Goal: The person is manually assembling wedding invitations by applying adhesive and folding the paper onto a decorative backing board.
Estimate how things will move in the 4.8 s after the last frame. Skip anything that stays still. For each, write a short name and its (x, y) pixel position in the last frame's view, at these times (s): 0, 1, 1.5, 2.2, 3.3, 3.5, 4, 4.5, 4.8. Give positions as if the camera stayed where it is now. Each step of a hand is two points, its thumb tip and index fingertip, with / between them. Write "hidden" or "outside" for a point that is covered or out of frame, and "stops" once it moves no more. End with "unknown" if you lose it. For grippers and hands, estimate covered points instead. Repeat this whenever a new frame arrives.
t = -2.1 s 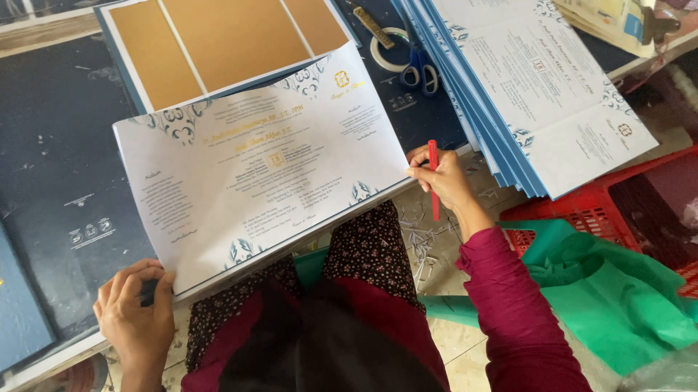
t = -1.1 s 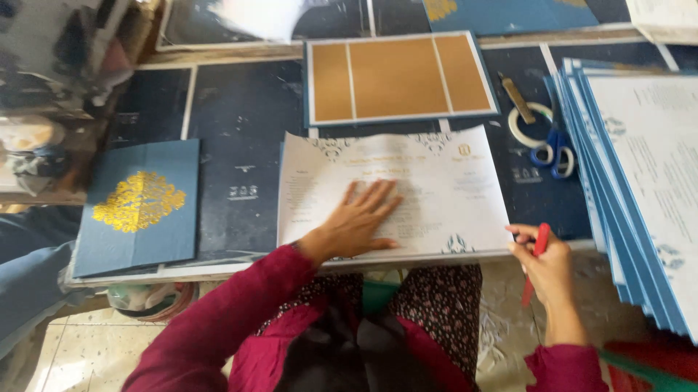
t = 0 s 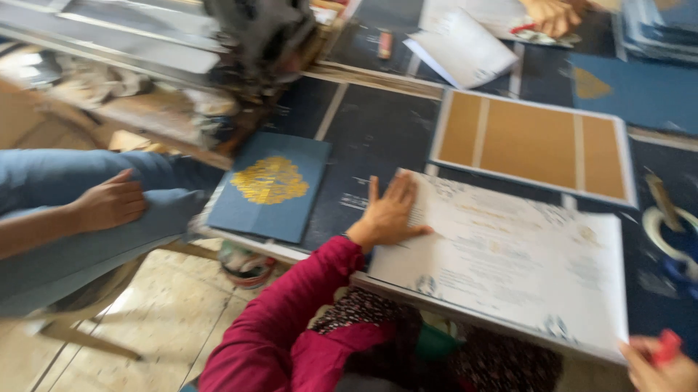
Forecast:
white printed invitation sheet: (504, 259) (486, 256) (494, 258) (492, 258) (496, 260) (499, 259) (483, 255) (498, 258) (497, 257)
red pen-like creasing tool: (663, 354) outside (559, 300) (551, 391) outside (560, 361) (553, 358) (547, 354) (538, 353)
left hand: (431, 231)/(416, 182) (551, 327)/(546, 267) (551, 336)/(543, 267) (547, 315)/(539, 266) (516, 327)/(516, 263) (488, 297)/(497, 263) (380, 241)/(376, 231) (385, 259)/(378, 238) (383, 245)/(374, 243)
right hand: (621, 344)/(628, 347) (563, 353)/(572, 335) (550, 266)/(552, 253) (549, 335)/(555, 315) (548, 349)/(555, 326) (549, 313)/(553, 294) (599, 255)/(597, 243) (546, 309)/(559, 302) (540, 307)/(556, 289)

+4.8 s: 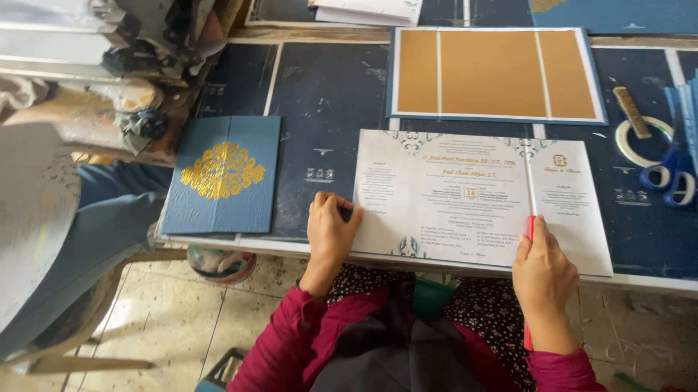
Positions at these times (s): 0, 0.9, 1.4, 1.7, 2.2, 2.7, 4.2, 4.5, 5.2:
white printed invitation sheet: (478, 199) (469, 198) (464, 197) (464, 196) (468, 194) (468, 204) stops
red pen-like creasing tool: (529, 283) (414, 315) (423, 184) (418, 315) (414, 311) (428, 164) (616, 176) (641, 301) (584, 283)
left hand: (360, 211)/(350, 210) (357, 212)/(351, 215) (357, 211)/(351, 215) (358, 211)/(352, 215) (358, 212)/(351, 215) (354, 214)/(349, 216) (341, 204)/(344, 198) stops
right hand: (526, 239)/(539, 218) (411, 271)/(414, 259) (414, 149)/(416, 144) (412, 261)/(413, 247) (409, 268)/(413, 249) (419, 145)/(415, 126) (583, 148)/(578, 140) (587, 264)/(576, 246) (532, 258)/(516, 238)

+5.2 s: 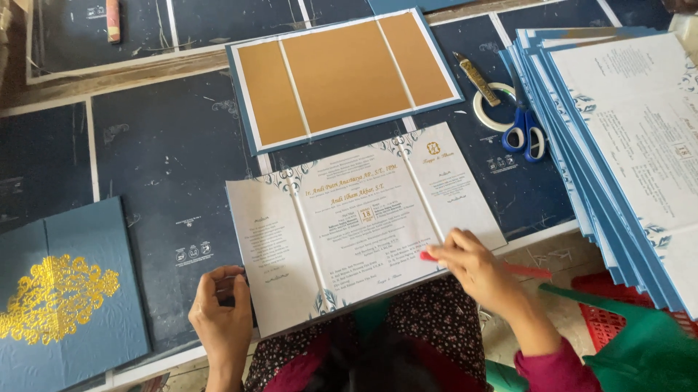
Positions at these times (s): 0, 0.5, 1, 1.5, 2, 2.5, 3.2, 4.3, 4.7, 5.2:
white printed invitation sheet: (362, 224) (361, 224) (361, 224) (360, 225) (357, 227) (347, 226) (338, 230) (360, 228) (362, 227) (356, 233)
red pen-like creasing tool: (486, 265) (427, 189) (417, 158) (402, 224) (373, 291) (319, 228) (315, 275) (369, 196) (391, 193) (431, 244)
left hand: (235, 280)/(237, 274) (237, 280)/(237, 277) (237, 281)/(236, 276) (243, 280)/(238, 272) (243, 281)/(237, 275) (241, 281)/(237, 276) (221, 289)/(214, 275) (252, 286)/(249, 272) (249, 282)/(247, 273) (223, 300)/(234, 286)
right hand: (439, 255)/(420, 241) (385, 184)/(373, 179) (379, 154)/(369, 149) (357, 228)/(348, 223) (325, 298)/(319, 299) (278, 235)/(280, 241) (274, 284)/(267, 289) (352, 166)/(344, 157) (373, 150)/(371, 147) (257, 327)/(240, 319)

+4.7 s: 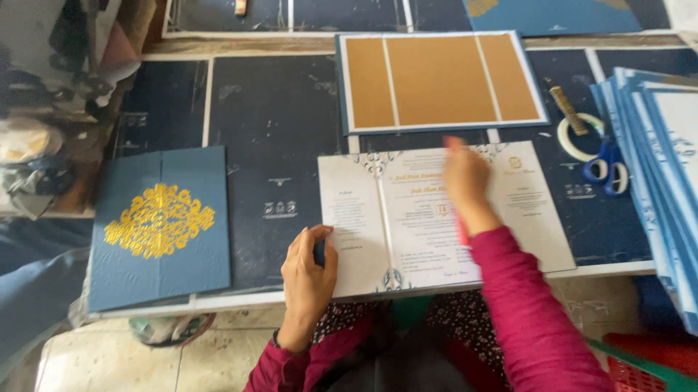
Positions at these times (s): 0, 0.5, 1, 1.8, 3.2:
white printed invitation sheet: (442, 216) (441, 218) (440, 224) (440, 216) (458, 235)
red pen-like creasing tool: (458, 196) (491, 251) (534, 322) (599, 303) (621, 335)
left hand: (325, 244)/(325, 234) (307, 251)/(317, 242) (363, 303)/(357, 248) (356, 288)/(338, 235) (362, 260)/(343, 205)
right hand: (450, 152)/(448, 149) (324, 286)/(308, 275) (521, 267)/(519, 249) (570, 264)/(563, 245) (571, 320)/(573, 272)

